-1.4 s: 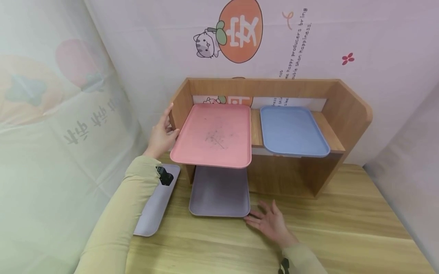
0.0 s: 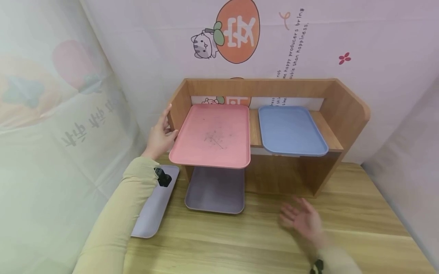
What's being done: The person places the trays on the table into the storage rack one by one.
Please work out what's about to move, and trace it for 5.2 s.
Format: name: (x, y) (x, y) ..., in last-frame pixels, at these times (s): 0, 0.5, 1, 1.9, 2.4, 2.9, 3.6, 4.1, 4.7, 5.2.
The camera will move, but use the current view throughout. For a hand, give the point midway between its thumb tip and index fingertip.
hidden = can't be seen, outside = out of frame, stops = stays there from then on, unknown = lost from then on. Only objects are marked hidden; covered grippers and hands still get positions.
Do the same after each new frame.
purple plastic tray: (152, 205) (152, 205) (152, 205) (152, 205) (152, 205) (147, 196) (151, 195) (154, 196) (158, 197) (161, 198)
left hand: (180, 118) (180, 119) (180, 118) (158, 147) (145, 203) (145, 216) (149, 215) unknown

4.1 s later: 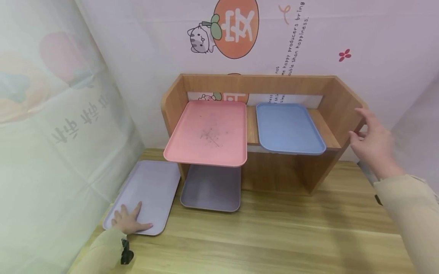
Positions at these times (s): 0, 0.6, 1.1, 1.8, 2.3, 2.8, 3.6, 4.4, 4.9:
purple plastic tray: (146, 196) (150, 197) (153, 198) (152, 196) (151, 194) (143, 198) (136, 208) (189, 213) (248, 210)

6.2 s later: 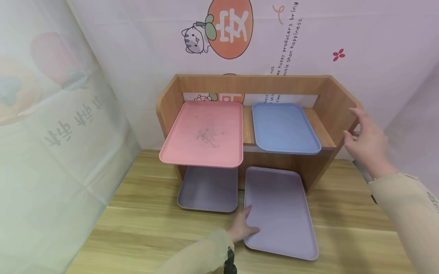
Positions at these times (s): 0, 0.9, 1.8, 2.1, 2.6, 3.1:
purple plastic tray: (278, 210) (277, 210) (277, 201) (277, 191) (277, 186) (277, 183)
left hand: (260, 218) (266, 237) (268, 232) (270, 222) (270, 214) (270, 209)

